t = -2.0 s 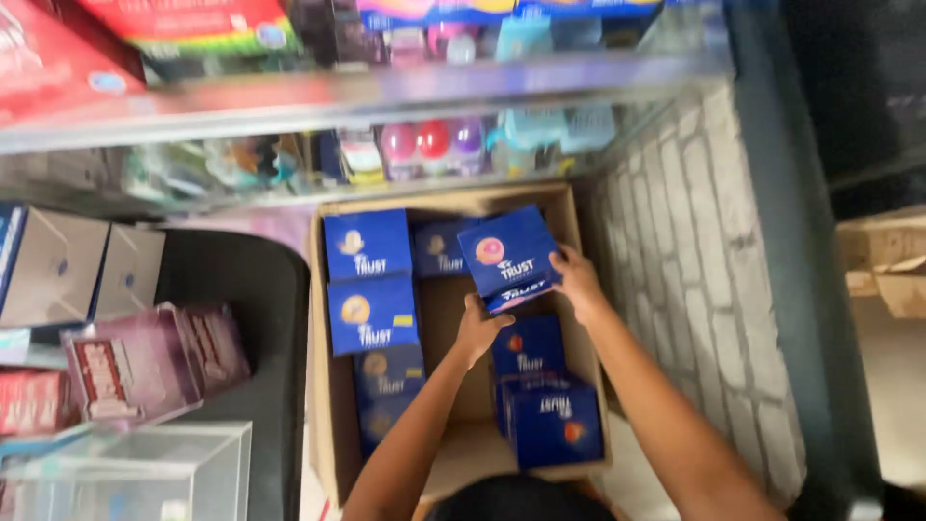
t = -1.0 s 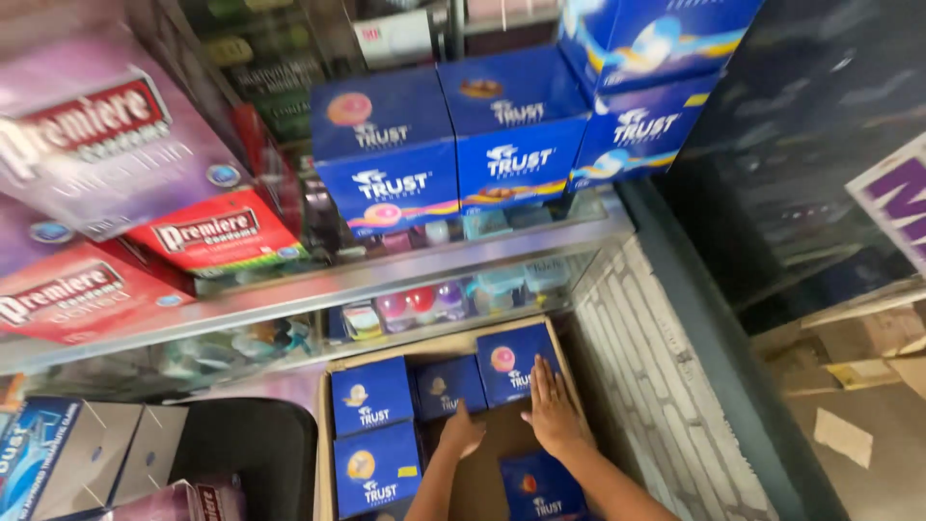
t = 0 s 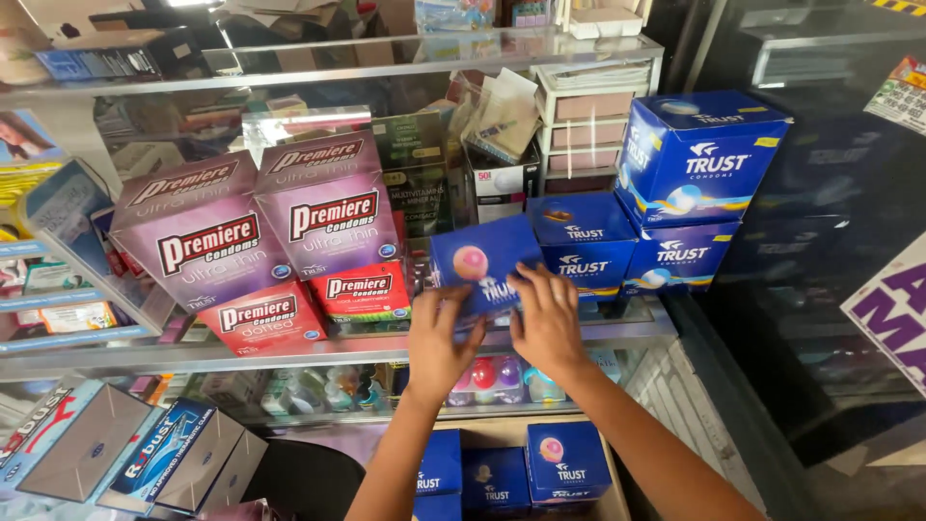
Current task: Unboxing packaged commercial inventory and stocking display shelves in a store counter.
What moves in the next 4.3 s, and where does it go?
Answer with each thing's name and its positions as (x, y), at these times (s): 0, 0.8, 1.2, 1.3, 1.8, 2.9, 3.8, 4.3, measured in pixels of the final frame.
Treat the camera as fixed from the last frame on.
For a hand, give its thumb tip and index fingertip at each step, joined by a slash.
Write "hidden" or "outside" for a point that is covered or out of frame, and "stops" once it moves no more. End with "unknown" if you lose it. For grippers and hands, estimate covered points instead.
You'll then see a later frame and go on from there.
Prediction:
blue Trust box with pink circle: (488, 266) (555, 461) (577, 460) (581, 455) (562, 509) outside outside outside
left hand: (481, 326)/(466, 280) outside/(470, 440) (572, 518)/(521, 450) (577, 508)/(526, 443) outside/(502, 503) outside outside outside
right hand: (519, 317)/(514, 272) (597, 495)/(622, 442) (604, 482)/(625, 465) (605, 481)/(624, 457) outside/(610, 510) outside outside (544, 517)/(552, 515)

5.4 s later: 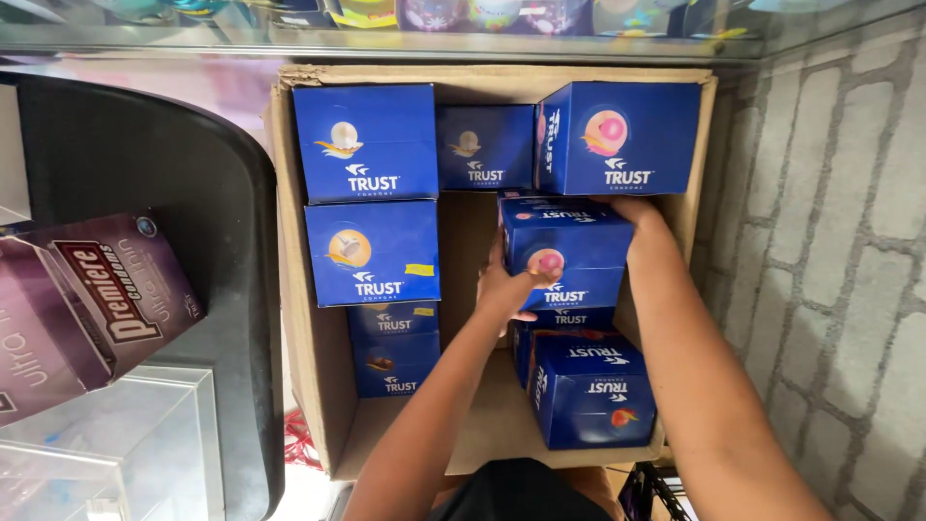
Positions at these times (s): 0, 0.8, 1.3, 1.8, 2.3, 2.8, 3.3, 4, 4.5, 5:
blue Trust box with pink circle: (564, 253) (548, 265) (533, 258) (552, 258) (553, 240) hidden hidden hidden hidden (585, 269)
blue Trust box with light blue circle: hidden hidden hidden hidden hidden hidden hidden hidden (602, 354) (499, 317)
left hand: (559, 279)/(501, 226) (549, 288)/(489, 239) (529, 272)/(486, 248) (541, 270)/(498, 236) (541, 258)/(500, 229) (594, 295)/(631, 259) unknown
right hand: (593, 176)/(583, 174) (592, 172)/(575, 179) (598, 204)/(580, 207) (558, 277)/(600, 248) (538, 311)/(576, 246) (659, 331)/(630, 259) unknown

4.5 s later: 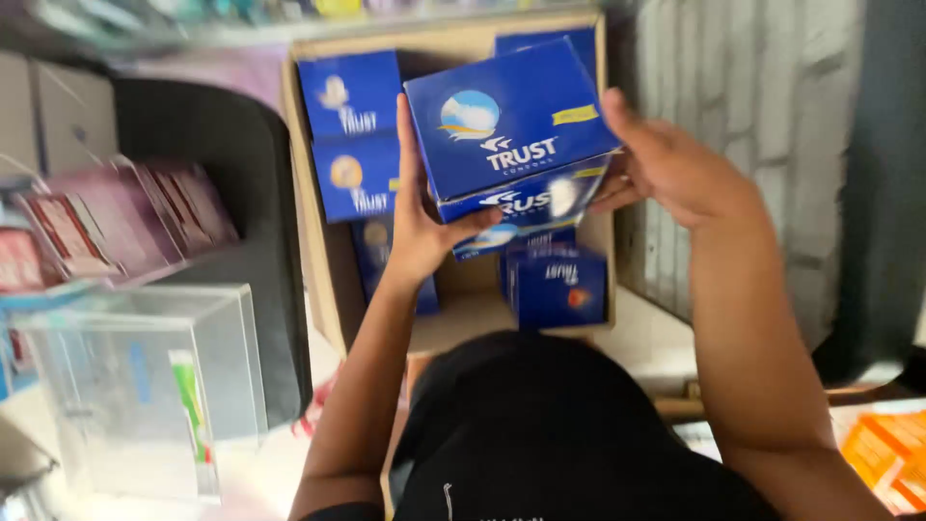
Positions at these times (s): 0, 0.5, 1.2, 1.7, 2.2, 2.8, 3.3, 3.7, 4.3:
blue Trust box with light blue circle: (509, 145) (474, 212) (475, 247) (468, 242) (446, 247) (444, 240) (445, 245) (451, 249) (461, 254)
left hand: (502, 215)/(395, 96) (443, 258)/(412, 200) (455, 268)/(423, 222) (445, 264)/(420, 215) (427, 262)/(411, 218) (430, 258)/(408, 215) (434, 244)/(416, 217) unknown
right hand: (617, 105)/(575, 147) (505, 228)/(501, 217) (481, 253)/(511, 234) (482, 250)/(506, 224) (468, 260)/(481, 234) (465, 251)/(468, 228) (459, 221)/(487, 216) unknown

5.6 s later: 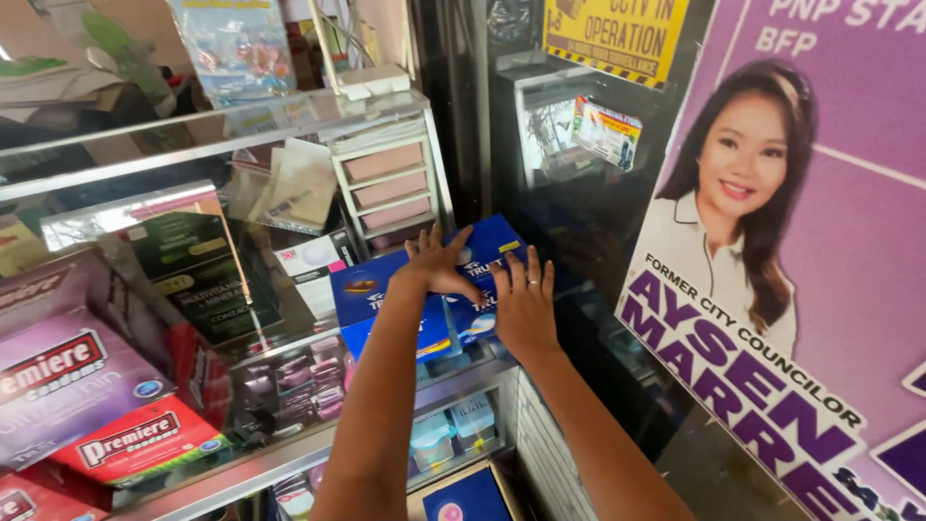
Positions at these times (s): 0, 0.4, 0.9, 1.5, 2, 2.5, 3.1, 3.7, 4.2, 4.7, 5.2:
blue Trust box with light blue circle: (485, 268) (478, 259) (459, 289) outside outside outside outside outside outside outside outside
left hand: (476, 307)/(466, 225) (468, 309)/(474, 232) (457, 361)/(421, 275) outside outside outside outside outside outside outside outside
right hand: (498, 296)/(494, 261) (508, 299)/(523, 242) (484, 342)/(532, 253) outside outside outside outside outside outside outside outside

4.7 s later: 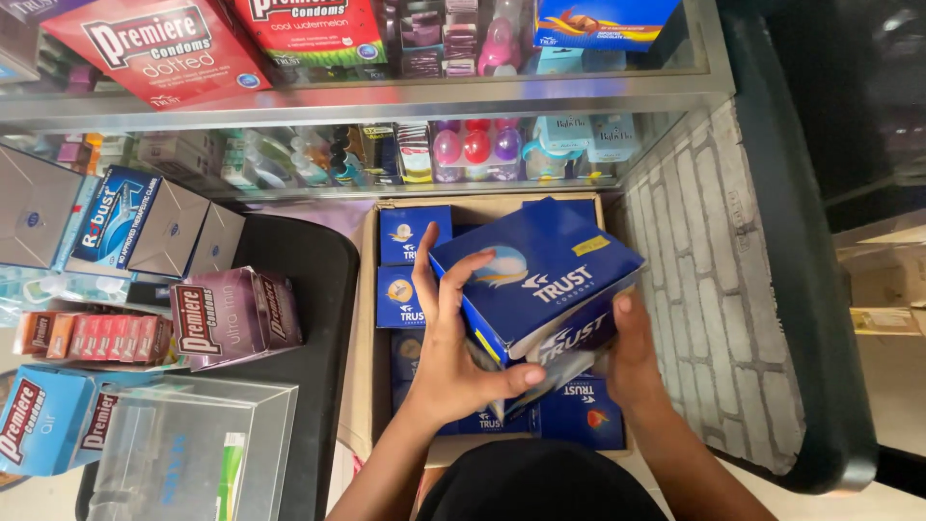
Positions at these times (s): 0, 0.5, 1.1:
left hand: (547, 372)/(485, 255) (573, 393)/(512, 273) (548, 371)/(514, 271)
right hand: (627, 296)/(596, 272) (594, 312)/(634, 240) (593, 336)/(613, 217)

